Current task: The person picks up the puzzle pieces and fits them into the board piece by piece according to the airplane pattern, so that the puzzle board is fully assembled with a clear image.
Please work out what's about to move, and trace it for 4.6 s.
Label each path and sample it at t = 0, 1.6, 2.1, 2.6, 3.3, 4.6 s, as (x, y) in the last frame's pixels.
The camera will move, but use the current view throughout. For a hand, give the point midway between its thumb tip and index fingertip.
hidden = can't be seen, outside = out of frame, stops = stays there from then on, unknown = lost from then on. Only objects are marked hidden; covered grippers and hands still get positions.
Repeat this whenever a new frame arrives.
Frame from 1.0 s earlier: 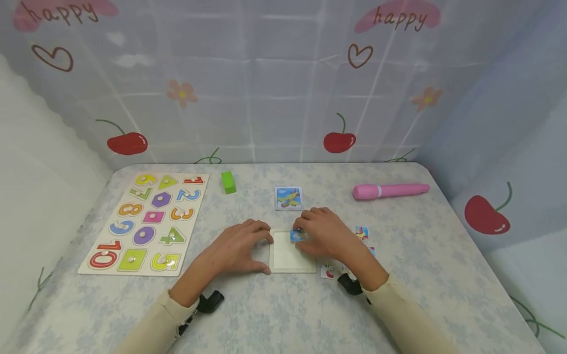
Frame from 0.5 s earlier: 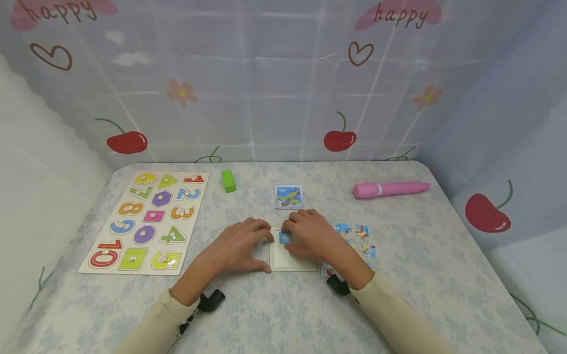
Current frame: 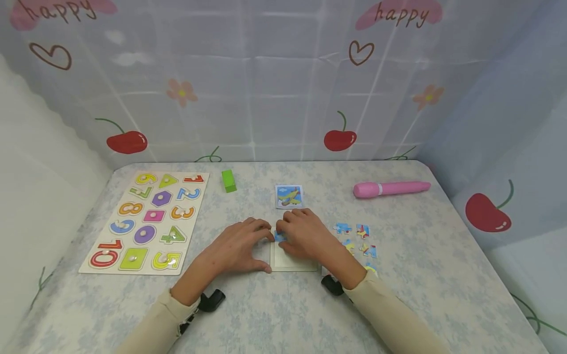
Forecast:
blue sky puzzle edge piece: (343, 228) (343, 228) (343, 228) (343, 227) (339, 227) (309, 232)
right hand: (282, 239) (329, 227) (346, 225) (347, 227) (345, 228) (313, 234)

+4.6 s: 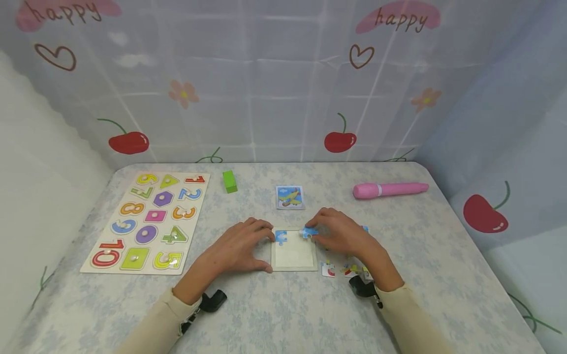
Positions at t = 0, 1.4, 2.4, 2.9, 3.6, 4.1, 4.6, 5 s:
blue sky puzzle edge piece: (309, 232) (293, 237) stops
puzzle piece with red airplane tail: (365, 229) (365, 229) (365, 229) (365, 229) (362, 231) (357, 231) (344, 231) (334, 233)
right hand: (313, 234) (296, 240) (334, 230) (356, 231) (363, 234) (359, 232) (347, 234) (335, 236)

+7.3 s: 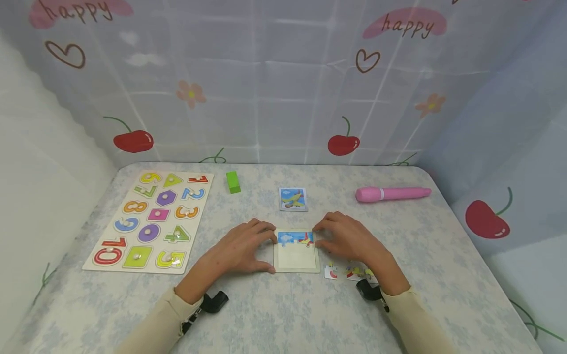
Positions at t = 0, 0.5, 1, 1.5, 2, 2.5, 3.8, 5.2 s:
blue and yellow puzzle edge piece: (333, 247) (333, 247) (333, 247) (331, 246) (319, 244) (302, 245) (284, 249) (284, 249)
right hand: (319, 240) (333, 248) (337, 251) (335, 249) (323, 246) (305, 248) (288, 253) (318, 243)

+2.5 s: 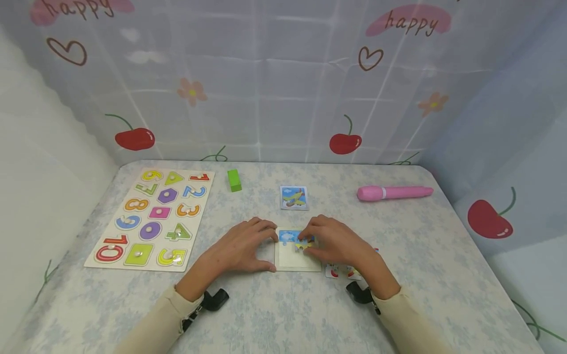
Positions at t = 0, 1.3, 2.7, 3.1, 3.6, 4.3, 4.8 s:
blue and yellow puzzle edge piece: (303, 244) (286, 248) stops
right hand: (306, 247) (289, 252) (319, 242) (335, 241) (349, 243) (352, 252) (352, 255)

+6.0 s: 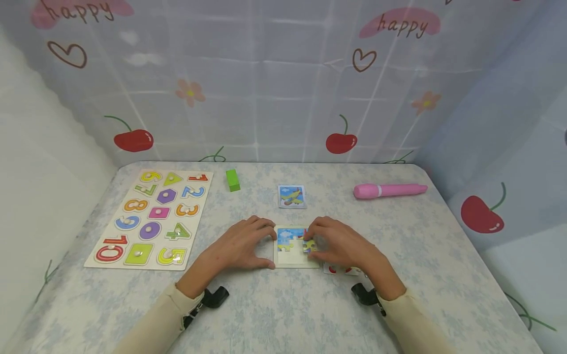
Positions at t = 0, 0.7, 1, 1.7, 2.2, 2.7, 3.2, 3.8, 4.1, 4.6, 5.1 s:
puzzle piece with yellow airplane body: (310, 246) (299, 243) stops
blue puzzle piece with wing tip: hidden (371, 249) (371, 249) (371, 249) (371, 249) (371, 249) (371, 249) (370, 248) (370, 248) (369, 248) (358, 244)
right hand: (310, 250) (299, 249) (297, 248) (297, 249) (314, 243) (335, 243) (353, 244) (368, 249) (370, 250) (370, 251) (360, 247)

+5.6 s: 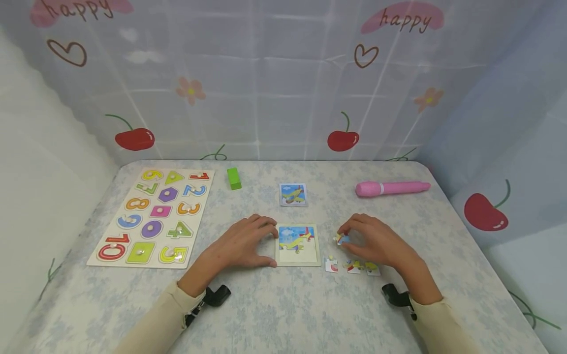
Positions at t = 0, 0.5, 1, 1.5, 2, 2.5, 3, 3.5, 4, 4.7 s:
blue puzzle piece with wing tip: (342, 239) (323, 240) (313, 243) stops
white puzzle corner piece with red patch: (331, 265) (331, 265) (331, 265) (331, 265) (331, 265) (331, 265) (331, 265) (330, 264) (332, 266) (313, 254)
right hand: (344, 242) (324, 242) (314, 245) (310, 246) (310, 246) (310, 247) (320, 247) (332, 264) (332, 268) (315, 257)

